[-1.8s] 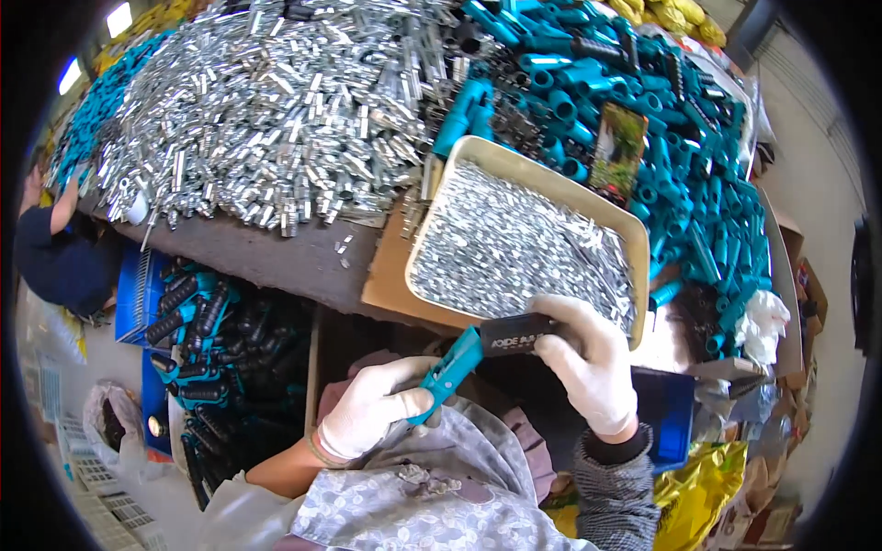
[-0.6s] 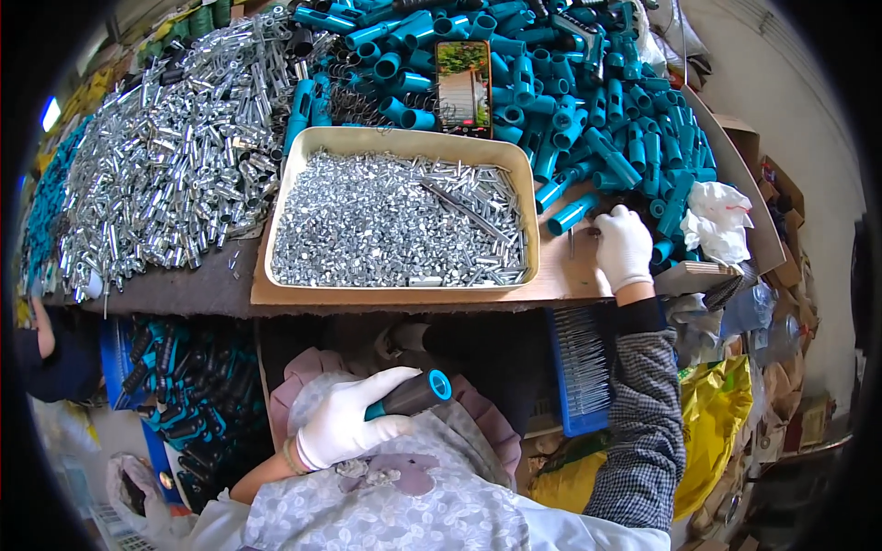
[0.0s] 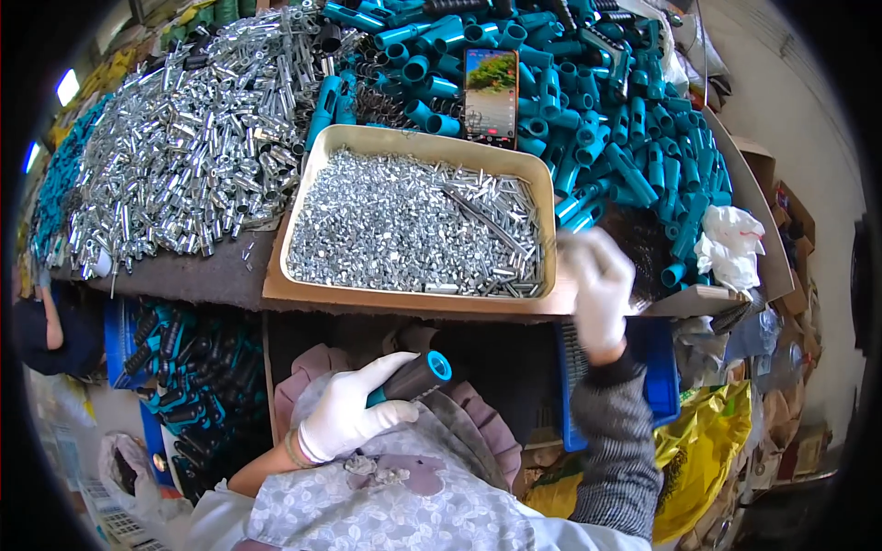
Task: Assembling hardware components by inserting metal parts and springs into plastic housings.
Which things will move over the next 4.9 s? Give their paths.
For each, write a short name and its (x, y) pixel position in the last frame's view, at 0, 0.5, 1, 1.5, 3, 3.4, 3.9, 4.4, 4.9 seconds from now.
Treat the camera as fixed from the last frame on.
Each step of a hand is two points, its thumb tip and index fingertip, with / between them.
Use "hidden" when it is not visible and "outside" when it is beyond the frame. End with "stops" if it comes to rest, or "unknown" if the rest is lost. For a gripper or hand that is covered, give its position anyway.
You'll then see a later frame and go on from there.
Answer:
teal tubular housing with metal barrel: (402, 384) (395, 384) (348, 365) (371, 367) (363, 401) (354, 404) (339, 423) (341, 434) (338, 443)
black grip sleeve: (415, 377) (410, 377) (360, 359) (385, 360) (378, 396) (369, 398) (362, 420) (365, 434) (363, 442)
dark coil spring: hidden (453, 366) (402, 334) (429, 337) (425, 375) hidden hidden hidden hidden
teal and black pistol handle: hidden hidden hidden (603, 71) (504, 323) (465, 342) (445, 394) (434, 416) (455, 431)
left hand: (421, 414)/(411, 355) (416, 418)/(411, 351) (378, 396)/(359, 334) (395, 397)/(382, 339) (380, 429)/(373, 368) (371, 433)/(365, 376) (352, 450)/(362, 402) (348, 458)/(366, 418) (338, 439)/(342, 409)
right hand: (557, 262)/(556, 253) (454, 346)/(440, 313) (625, 53)/(646, 49) (597, 95)/(610, 83) (534, 314)/(488, 308) (491, 359)/(460, 314) (428, 425)/(394, 404) (421, 438)/(389, 417) (494, 357)/(449, 333)

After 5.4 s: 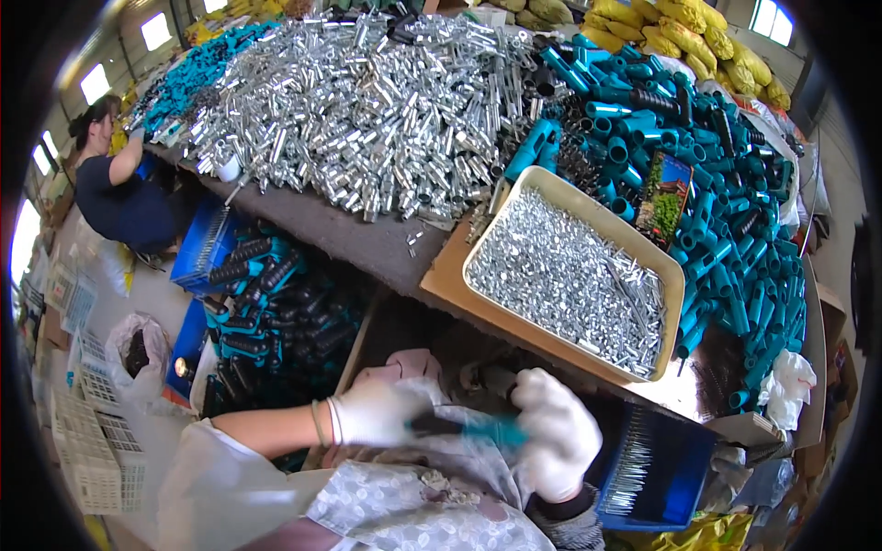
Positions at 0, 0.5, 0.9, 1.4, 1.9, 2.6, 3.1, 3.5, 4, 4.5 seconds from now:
teal tubular housing with metal barrel: (420, 423) (410, 397) (417, 433) (472, 388) (468, 401) (484, 423) (490, 426) (486, 414) (487, 419) (499, 429)
black grip sleeve: (438, 424) (431, 396) (438, 438) (478, 424) hidden hidden hidden hidden hidden hidden
teal and black pistol handle: (510, 431) (487, 396) (515, 451) (482, 459) (534, 441) (551, 448) (566, 447) (586, 455) (584, 452) (572, 449)
silver metal nozzle: hidden hidden hidden hidden (429, 323) (446, 383) (441, 397) (439, 373) (437, 379) (441, 392)
left hand: (418, 430)/(433, 414) (430, 415)/(436, 399) (416, 423)/(420, 413) (387, 213)/(373, 188) (427, 323)/(438, 307) (451, 388)/(451, 376) (444, 403)/(449, 392) (449, 369)/(443, 368) (445, 381)/(445, 379) (438, 407)/(450, 403)
right hand: (535, 427)/(523, 403) (517, 451)/(502, 437) (511, 411)/(513, 416) (459, 410)/(461, 379) (454, 412)/(468, 369) (466, 428)/(469, 402) (464, 435)/(472, 404) (467, 416)/(482, 391) (466, 418)/(479, 397) (470, 434)/(478, 407)

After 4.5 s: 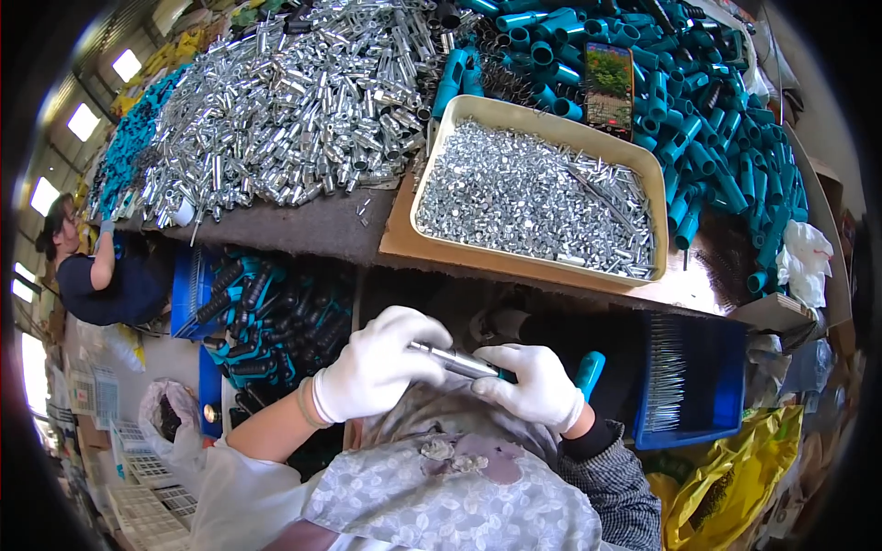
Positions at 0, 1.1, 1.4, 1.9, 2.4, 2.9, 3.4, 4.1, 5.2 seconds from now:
teal tubular housing with metal barrel: (504, 375) (507, 371) (522, 356) (498, 332) hidden hidden hidden (269, 263) hidden
teal and black pistol handle: (587, 377) (595, 372) (535, 394) (471, 362) (470, 353) (494, 344) (404, 330) (207, 286) hidden
silver metal nozzle: (430, 353) (438, 347) (495, 323) hidden hidden hidden hidden hidden hidden
left hand: (428, 368)/(439, 361) (440, 369)/(448, 349) (451, 382)/(459, 357) (459, 387)/(472, 345) (471, 369)/(471, 342) (497, 364)/(488, 337) (485, 359)/(477, 350) (215, 316)/(193, 274) (263, 281)/(247, 261)
right hand: (474, 388)/(476, 357) (481, 382)/(485, 349) (513, 368)/(505, 349) (498, 301)/(498, 305) (500, 279)/(500, 276) (487, 306)/(487, 294) (472, 331)/(476, 313) (532, 320)/(523, 321) (528, 328)/(521, 332)

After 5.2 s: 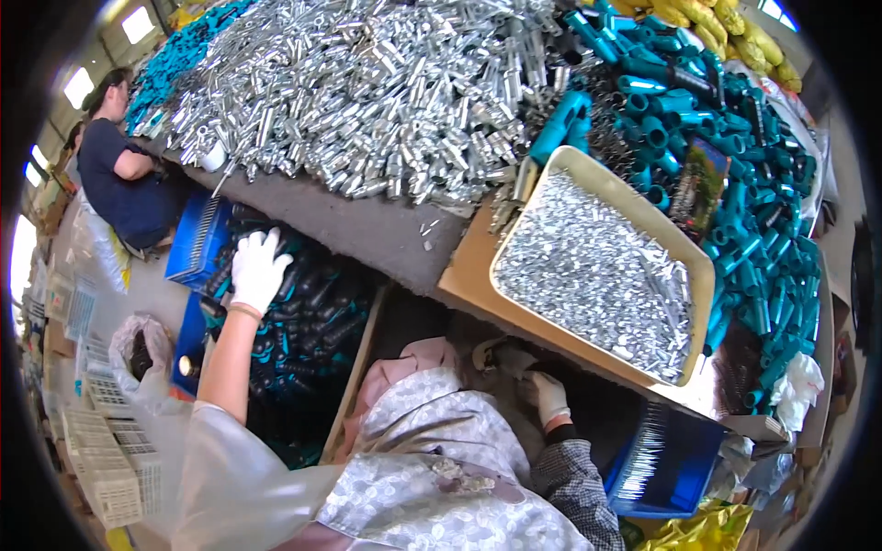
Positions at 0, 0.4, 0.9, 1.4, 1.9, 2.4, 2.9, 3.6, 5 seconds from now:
left hand: (282, 256)/(270, 230) (304, 260)/(295, 248) (482, 123)/(479, 118) (543, 62)/(532, 39) (526, 99)/(519, 88) (535, 129)/(527, 120) (453, 49)/(469, 39) (379, 186)/(373, 164) (497, 419)/(504, 390)
right hand: (532, 372)/(524, 373) (487, 400)/(474, 390) (530, 155)/(532, 159) (507, 199)/(509, 194) (519, 207)/(524, 205) (432, 253)/(435, 245) (431, 261)/(437, 244) (465, 165)/(474, 164) (523, 425)/(519, 396)

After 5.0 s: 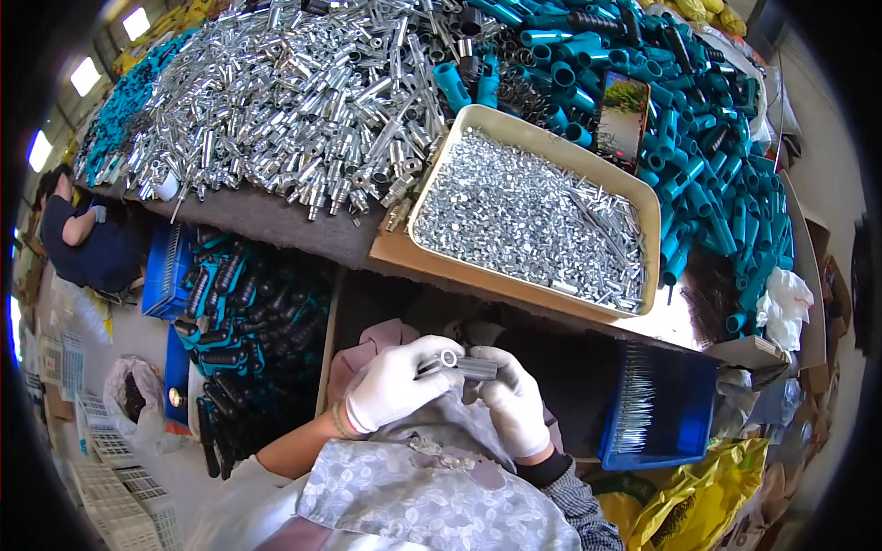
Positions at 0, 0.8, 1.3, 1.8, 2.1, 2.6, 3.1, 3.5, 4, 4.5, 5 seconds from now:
slotted steel tube: (475, 368) (496, 391) (441, 370) (427, 326) (479, 358) (501, 395) (503, 383) (485, 384) (487, 376) (434, 340) (438, 357)
steel inner cylinder: (441, 361) (482, 366) (432, 334) (375, 296) (429, 323) (462, 389) (460, 387) (459, 385) (457, 383) (395, 360) (391, 373)
wide dark coil spring: hidden hidden hidden hidden (526, 387) (539, 405) (531, 393) (525, 382) (518, 370) (473, 315) (476, 341)
thin steel firing pin: hidden hidden hidden hidden hidden hidden hidden hidden (585, 402) (470, 383) (529, 362)
left hand: (456, 381)/(458, 351) (476, 422)/(498, 368) (454, 399)/(452, 363) (380, 299)/(381, 265) (425, 325)/(434, 283) (473, 411)/(495, 376) (485, 396)/(491, 376) (466, 397)/(472, 379) (470, 399)/(478, 367) (423, 373)/(422, 333) (422, 387)/(422, 350)
right hand: (483, 382)/(476, 355) (489, 394)/(466, 388) (580, 253)/(579, 248) (555, 273)/(568, 253) (528, 402)/(540, 383) (518, 412)/(523, 388) (630, 413)/(629, 411) (617, 433)/(617, 428) (608, 404)/(615, 398) (471, 395)/(461, 373) (545, 377)/(544, 373)

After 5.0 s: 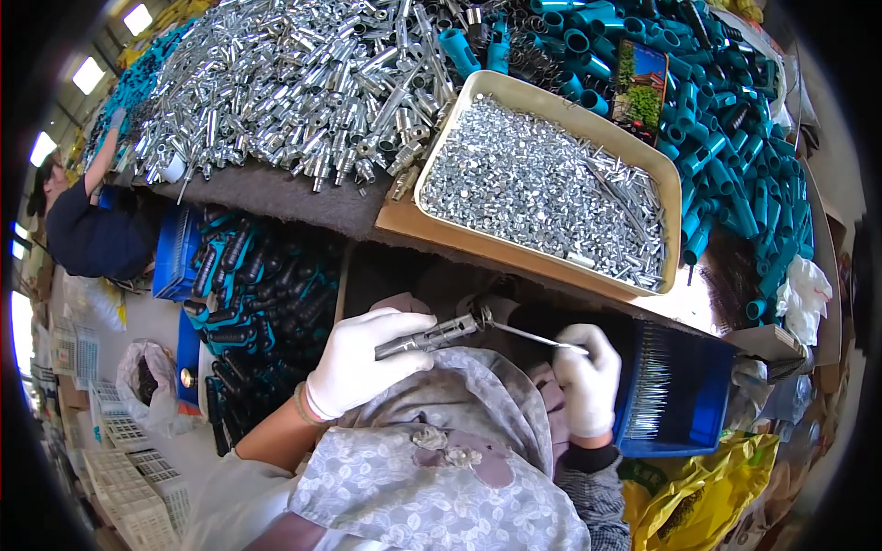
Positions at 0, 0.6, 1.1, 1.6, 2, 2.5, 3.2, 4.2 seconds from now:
slotted steel tube: (444, 332) (457, 377) (459, 363) (470, 359) (471, 356) (478, 357) (486, 363) (444, 402)
steel inner cylinder: (394, 349) (413, 376) (413, 367) (428, 367) (425, 363) (432, 366) (435, 370) hidden
wide dark coil spring: (484, 315) (498, 374) (505, 354) (514, 356) (512, 349) (518, 352) (527, 360) hidden
thin steel firing pin: (540, 339) (512, 374) (516, 353) (517, 356) hidden hidden hidden hidden
teal tubular housing: hidden hidden hidden hidden hidden (727, 241) (575, 379) (493, 405)
left hand: (427, 363)/(427, 324) (448, 393)/(450, 365) (450, 385)/(452, 354) (460, 378)/(463, 350) (454, 377)/(456, 348) (459, 380)/(463, 348) (469, 383)/(474, 353) (463, 429)/(477, 387)
right hand: (557, 355)/(556, 351) (498, 383)/(507, 363) (538, 370)/(538, 343) (522, 390)/(508, 359) (693, 265)/(703, 254) (739, 250)/(750, 240) (584, 395)/(582, 360) (499, 420)/(498, 371)

